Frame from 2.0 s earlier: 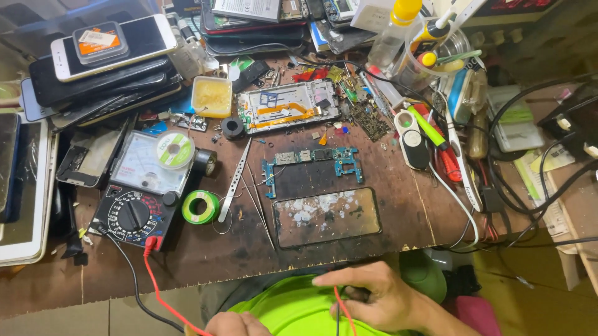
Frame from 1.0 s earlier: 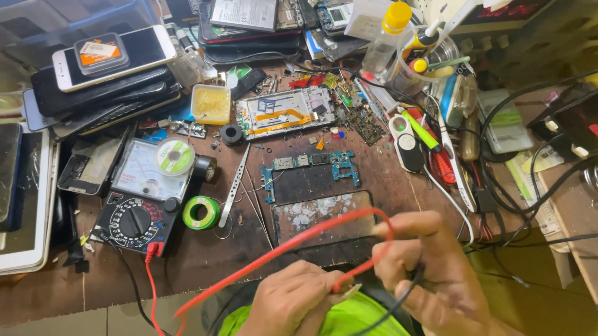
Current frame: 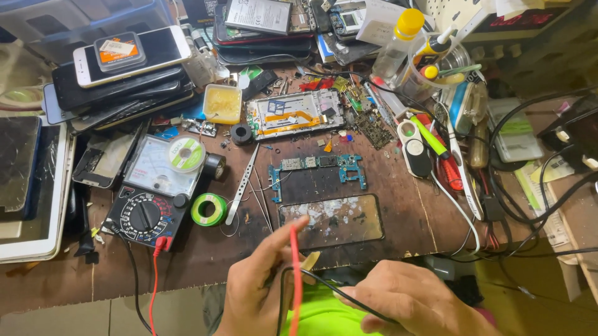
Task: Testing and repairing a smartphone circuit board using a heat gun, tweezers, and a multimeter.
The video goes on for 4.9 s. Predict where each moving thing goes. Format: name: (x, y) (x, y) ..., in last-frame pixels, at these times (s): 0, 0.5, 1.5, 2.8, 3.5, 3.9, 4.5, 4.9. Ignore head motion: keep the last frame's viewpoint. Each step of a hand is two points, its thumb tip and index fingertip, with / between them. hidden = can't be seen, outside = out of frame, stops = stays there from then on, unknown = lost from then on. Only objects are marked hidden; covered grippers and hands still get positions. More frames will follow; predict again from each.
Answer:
red multimeter probe with lead: (294, 241) (352, 263) (383, 252) (413, 189) (397, 175) (392, 173) (374, 177) (397, 184)
black multimeter probe with lead: (341, 294) (359, 281) (333, 310) (285, 163) (259, 130) (281, 148) (344, 196) (388, 202)
left hand: (292, 262)/(304, 221) (346, 301)/(341, 295) (357, 298)/(319, 292) (303, 157)/(314, 146) (289, 132)/(286, 123) (299, 143)/(291, 141) (313, 169)/(333, 169) (277, 256)/(280, 259)
right hand: (362, 329)/(351, 291) (362, 333)/(350, 296) (420, 266)/(393, 261) (407, 183)/(400, 171) (384, 168)/(377, 163) (380, 166)/(378, 158) (339, 231)/(355, 183) (390, 212)/(385, 198)

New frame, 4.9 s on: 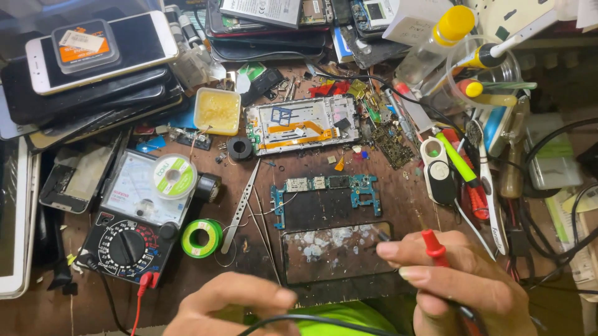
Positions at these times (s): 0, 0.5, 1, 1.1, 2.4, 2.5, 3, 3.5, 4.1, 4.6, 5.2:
red multimeter probe with lead: (437, 256) (340, 286) (419, 199) (412, 198) (399, 197) stops
black multimeter probe with lead: (425, 278) (255, 262) (289, 192) (298, 186) stops
left hand: outside (317, 275)/(333, 289) (298, 200)/(298, 186) (303, 199)/(302, 187) (287, 189)/(286, 187) (287, 188)/(286, 190) (290, 189)/(287, 187) stops
right hand: (427, 294)/(420, 272) (321, 288)/(324, 287) (406, 192)/(403, 179) (396, 191)/(393, 179) (380, 184)/(373, 183) stops

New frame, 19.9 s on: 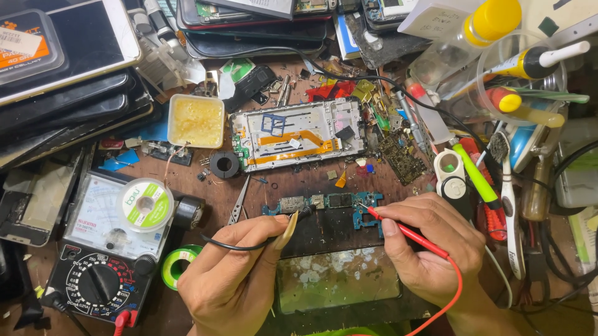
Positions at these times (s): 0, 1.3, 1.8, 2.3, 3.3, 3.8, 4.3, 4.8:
black multimeter probe with lead: (292, 220) (254, 281) hidden hidden (261, 235) (266, 229) (269, 225) (271, 225)
left hand: (285, 230)/(281, 228) (217, 301)/(227, 295) unknown

